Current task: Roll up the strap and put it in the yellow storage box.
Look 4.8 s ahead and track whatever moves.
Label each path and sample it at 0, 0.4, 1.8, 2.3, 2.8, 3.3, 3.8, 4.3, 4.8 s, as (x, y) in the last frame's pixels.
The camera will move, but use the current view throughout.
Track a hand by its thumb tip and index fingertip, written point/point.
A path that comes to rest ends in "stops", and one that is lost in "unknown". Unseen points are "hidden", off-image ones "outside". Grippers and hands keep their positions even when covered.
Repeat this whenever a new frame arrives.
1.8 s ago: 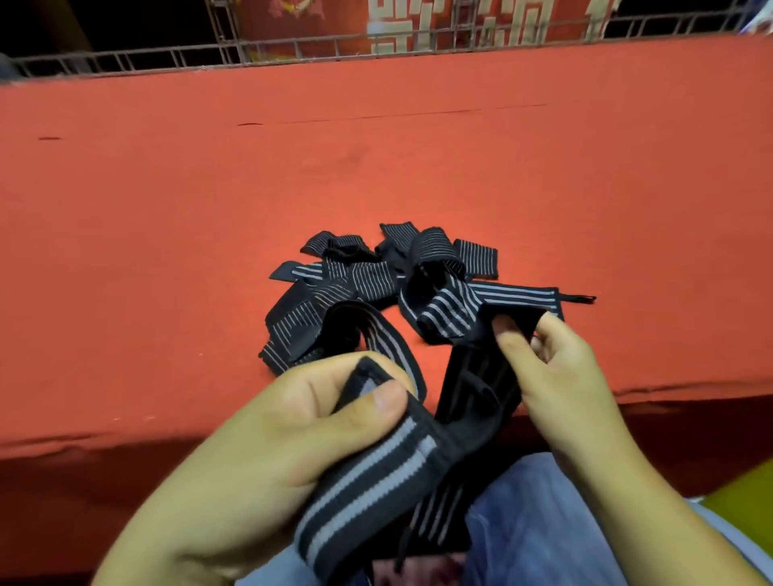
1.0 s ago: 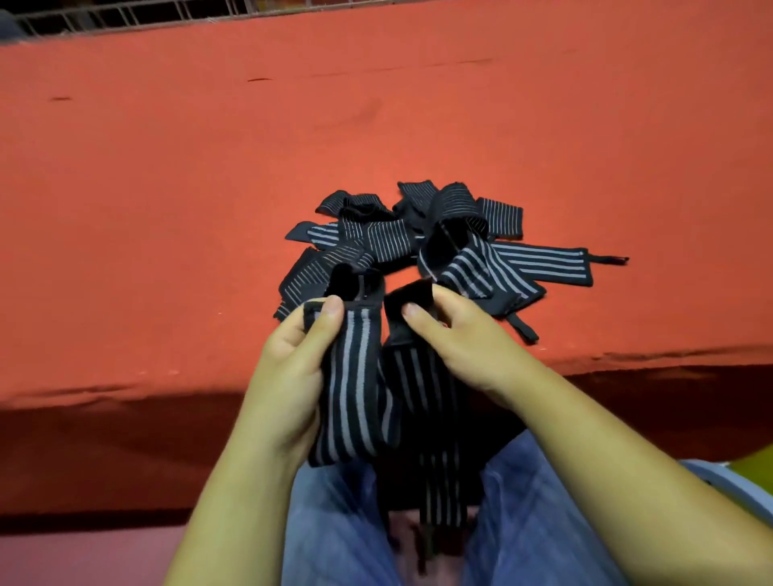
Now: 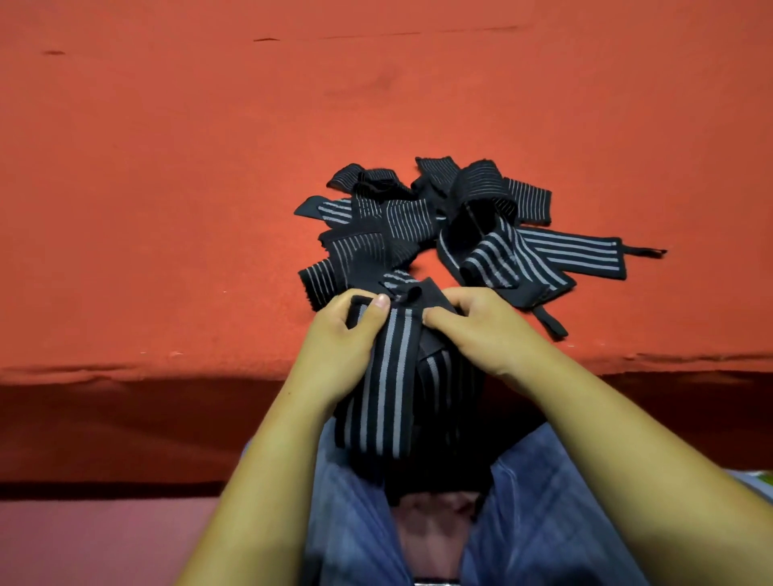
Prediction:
black strap with wide gray stripes: (396, 381) (426, 385) (490, 432) (472, 394) (469, 391) (496, 392) (496, 396) (482, 393) (483, 394)
left hand: (382, 295)/(391, 309) (373, 300)/(381, 288) (459, 322)/(490, 340) (453, 310)/(462, 319) (443, 311)/(457, 318) (476, 328)/(464, 300) (475, 342)/(475, 317) (475, 346)/(475, 333) (476, 342)/(479, 336)
right hand: (421, 313)/(432, 332) (452, 323)/(462, 340) (538, 395)/(504, 382) (569, 353)/(536, 343) (566, 298)/(542, 330) (536, 308)/(503, 310) (521, 333)/(483, 329) (516, 323)/(473, 321) (506, 328)/(466, 323)

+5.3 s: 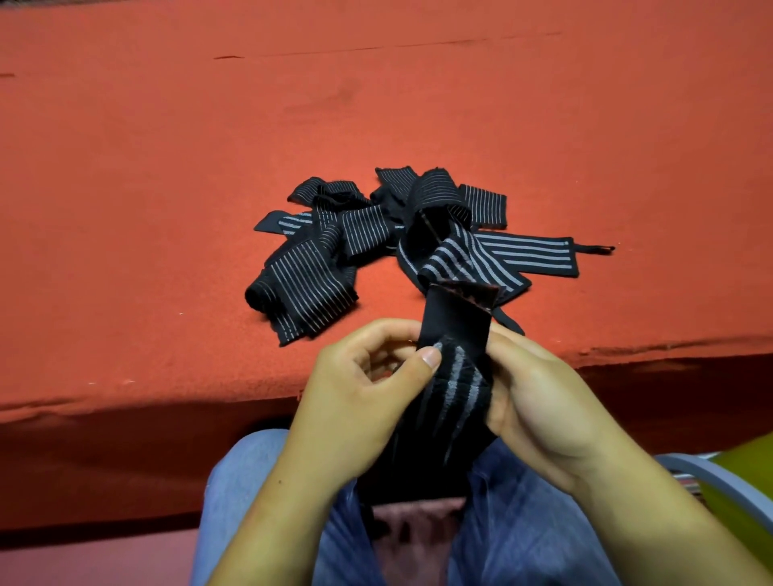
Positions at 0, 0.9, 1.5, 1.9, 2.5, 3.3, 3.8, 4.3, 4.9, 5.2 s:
black strap with wide gray stripes: (441, 399) (441, 388) (427, 370) (427, 375) (437, 382) (431, 403) (425, 409) (428, 403) (436, 404) (430, 393)
left hand: (434, 354)/(439, 339) (411, 346)/(410, 299) (402, 324)/(392, 285) (408, 322)/(417, 306) (420, 324)/(420, 301) (428, 293)/(450, 309) (397, 301)/(439, 314) (431, 338)/(433, 310) (425, 354)/(449, 313) (430, 353)/(429, 308)
right hand: (460, 327)/(417, 329) (502, 292)/(453, 288) (467, 275)/(427, 275) (444, 299)/(402, 301) (450, 302)/(406, 304) (436, 338)/(402, 366) (423, 351)/(420, 372) (442, 354)/(414, 347) (458, 328)/(415, 348) (445, 347)/(419, 330)

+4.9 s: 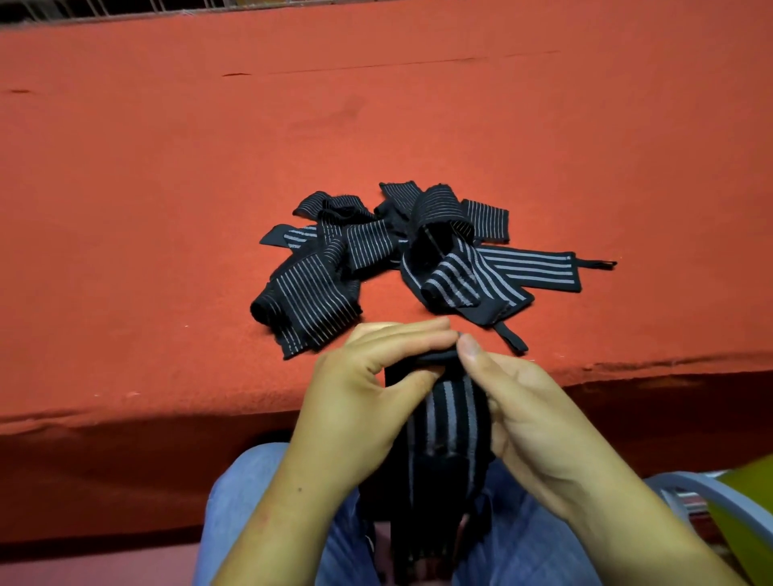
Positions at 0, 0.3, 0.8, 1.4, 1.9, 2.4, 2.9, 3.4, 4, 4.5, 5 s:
black strap with wide gray stripes: (440, 423) (433, 411) (432, 415) (435, 400) (443, 407) (449, 418) (447, 435) (449, 423) (452, 419) (453, 420) (450, 410)
left hand: (428, 371)/(452, 331) (434, 371)/(432, 325) (423, 371)/(425, 325) (427, 354)/(405, 305) (444, 369)/(423, 310) (435, 396)/(444, 354) (450, 392)/(426, 338) (447, 396)/(431, 330) (430, 365)/(418, 312) (450, 402)/(426, 338) (431, 419)/(433, 345)
right hand: (462, 346)/(418, 365) (448, 364)/(422, 347) (446, 371)/(418, 361) (438, 382)/(422, 346) (446, 378)/(443, 342) (450, 342)/(430, 357) (442, 400)/(440, 363) (451, 368)/(422, 353) (441, 388)/(429, 364) (448, 382)/(448, 350) (450, 373)/(425, 353)

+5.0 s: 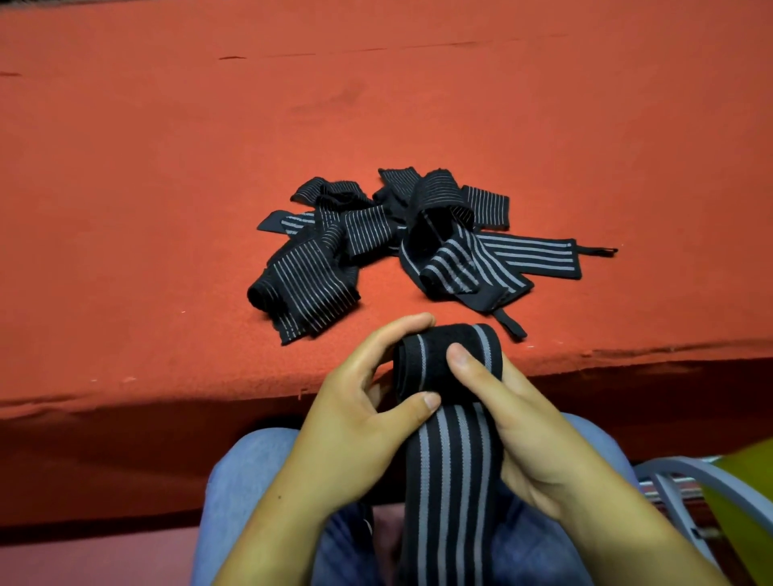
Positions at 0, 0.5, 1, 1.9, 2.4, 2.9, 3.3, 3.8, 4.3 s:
black strap with wide gray stripes: (448, 393) (445, 401) (448, 414) (461, 408) (455, 384) (475, 378) (523, 378) (620, 391) outside
left hand: (429, 402)/(432, 328) (429, 396)/(430, 336) (450, 389)/(427, 334) (449, 381)/(449, 363) (434, 430)/(435, 332) (467, 404)/(455, 336) (517, 416)/(523, 342) (621, 413)/(614, 343) outside/(768, 259)
right hand: (449, 356)/(424, 337) (457, 349)/(423, 347) (450, 384)/(443, 327) (450, 384)/(446, 353) (461, 367)/(440, 355) (465, 372)/(466, 342) (544, 319)/(493, 326) (628, 363)/(606, 339) outside

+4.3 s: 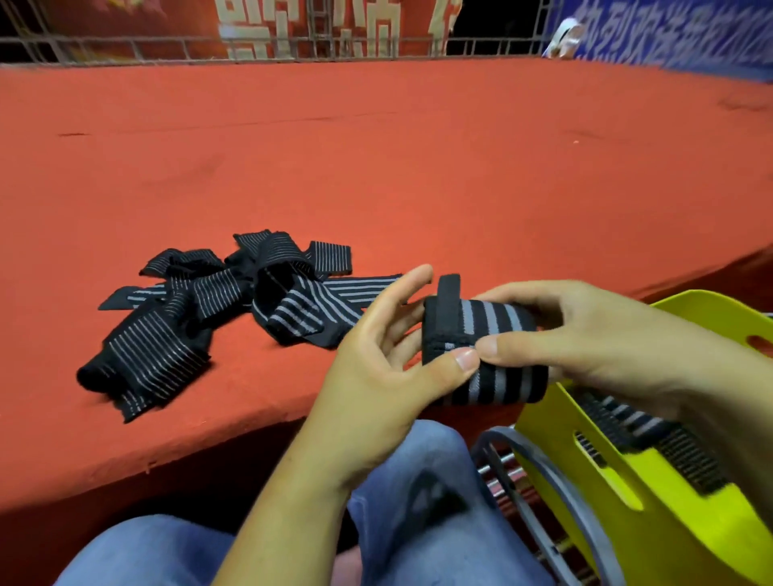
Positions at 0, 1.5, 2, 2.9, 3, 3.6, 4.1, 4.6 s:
black strap with wide gray stripes: (483, 353) (757, 386) outside (688, 469) (679, 469) (668, 477) stops
left hand: (469, 365)/(435, 277) (706, 396)/(674, 350) (715, 409)/(695, 348) (596, 363)/(614, 340) (594, 366)/(616, 343) (593, 360)/(619, 348) (595, 359)/(619, 350) (593, 359)/(612, 351)
right hand: (482, 354)/(457, 323) (684, 422)/(668, 396) (722, 387)/(689, 378) (645, 450)/(659, 424) (640, 450)/(661, 426) (631, 453)/(668, 440) (641, 458)/(675, 450) (643, 459)/(692, 462)

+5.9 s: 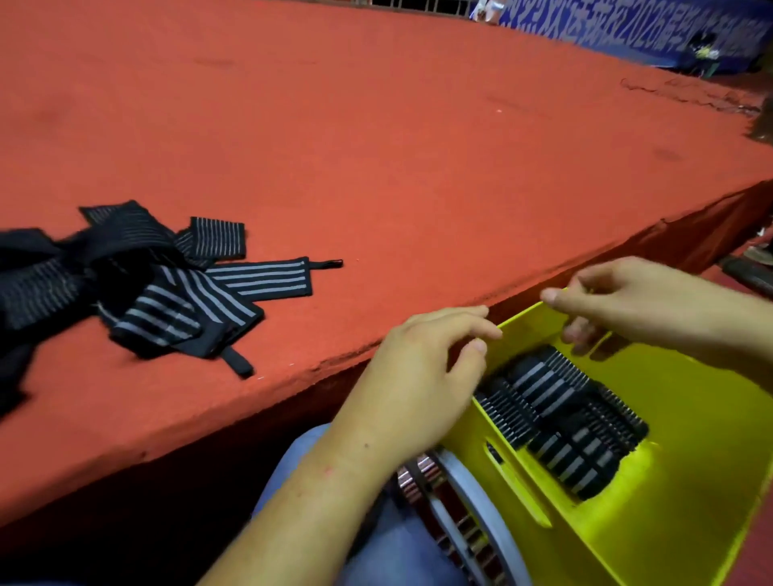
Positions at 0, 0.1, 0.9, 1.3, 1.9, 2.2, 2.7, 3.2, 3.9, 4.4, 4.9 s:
black strap with wide gray stripes: (181, 311) (181, 311) (181, 311) (187, 308) (174, 300) (175, 305) (176, 309) (160, 332) (224, 355) (244, 389) (254, 411)
black strap with thin stripes: (135, 236) (135, 236) (135, 236) (135, 236) (135, 236) (135, 236) (135, 236) (135, 236) (177, 258) (144, 275) (144, 297)
left hand: (478, 341)/(502, 331) (434, 337)/(458, 329) (186, 356)/(165, 308) (199, 377)/(172, 322) (187, 368)/(178, 336) (161, 359)/(160, 353) (21, 344)/(49, 335) (40, 339)/(64, 332) (90, 341)/(117, 342) (178, 371)/(205, 309) (179, 371)/(215, 354)
right hand: (535, 295)/(562, 323) (500, 256)/(522, 290) (226, 328)/(221, 306) (228, 325)/(229, 308) (226, 340)/(219, 329) (229, 347)/(217, 329) (299, 338)/(280, 342) (193, 319)/(225, 251) (271, 323)/(249, 316) (280, 341)/(251, 345) (283, 346)/(267, 338)

